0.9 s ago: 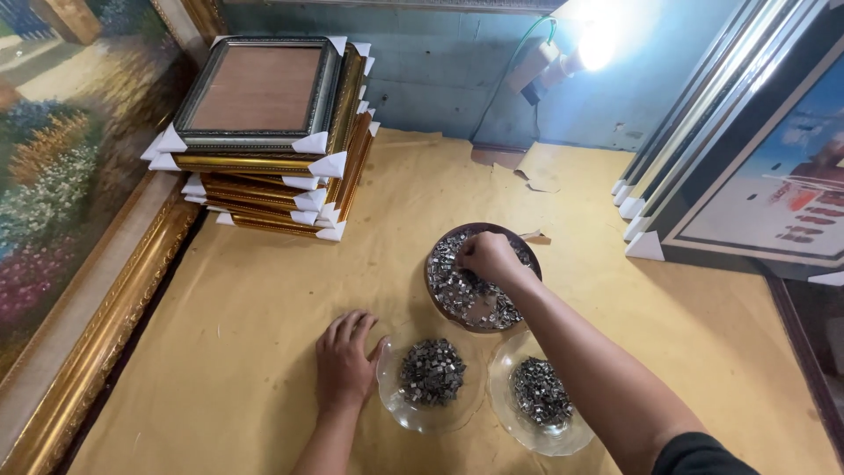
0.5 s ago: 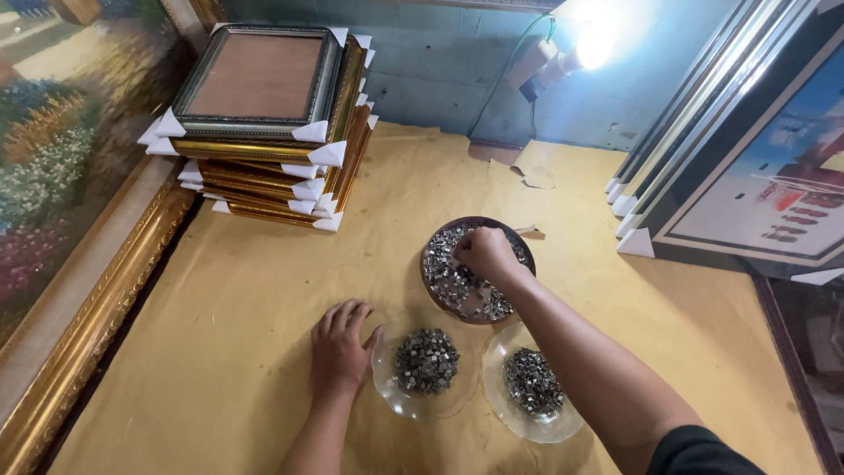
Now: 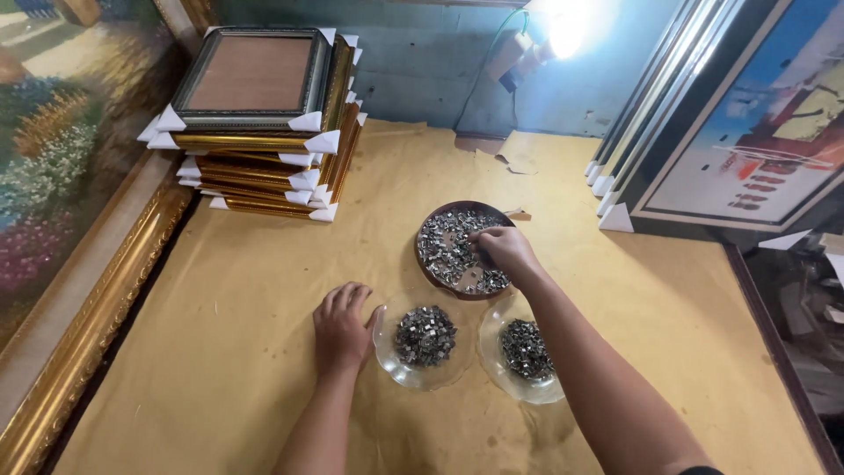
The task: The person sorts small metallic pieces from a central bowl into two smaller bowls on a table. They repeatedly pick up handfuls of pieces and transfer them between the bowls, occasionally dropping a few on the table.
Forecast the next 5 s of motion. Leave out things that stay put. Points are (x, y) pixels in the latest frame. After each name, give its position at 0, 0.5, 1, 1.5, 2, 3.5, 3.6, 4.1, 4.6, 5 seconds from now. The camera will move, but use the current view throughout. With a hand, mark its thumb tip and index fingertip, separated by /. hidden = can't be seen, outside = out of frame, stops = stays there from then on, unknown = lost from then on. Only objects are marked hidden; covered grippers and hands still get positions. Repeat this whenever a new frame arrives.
pinch of small metal pieces: hidden hidden (479, 261) (445, 281) (443, 313) (437, 326) (438, 326) (437, 322) hidden hidden
left hand: (382, 309)/(369, 294) (380, 310)/(368, 297) (379, 312)/(369, 298) (380, 313)/(370, 298) (384, 315)/(374, 301) (384, 318)/(374, 301) (385, 317)/(374, 302) (384, 316)/(375, 301) (360, 299)/(363, 295) (435, 253)/(438, 251)
right hand: (478, 242)/(471, 238) (474, 274)/(468, 270) (475, 268)/(477, 265) (448, 285)/(446, 273) (453, 323)/(440, 282) (446, 332)/(440, 296) (444, 329)/(443, 297) (446, 324)/(443, 295) (554, 269)/(555, 269) (582, 288)/(581, 283)

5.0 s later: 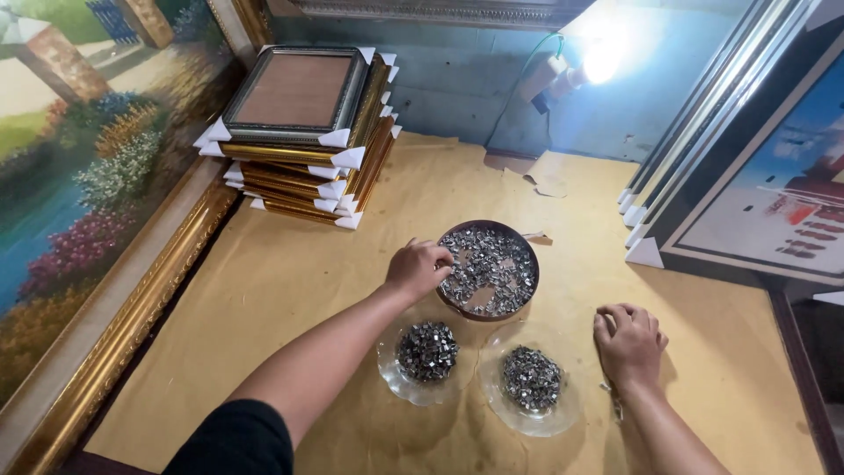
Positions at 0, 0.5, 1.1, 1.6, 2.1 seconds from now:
left hand: (448, 267)/(452, 265) (459, 247)/(462, 240) (470, 255)/(473, 248) stops

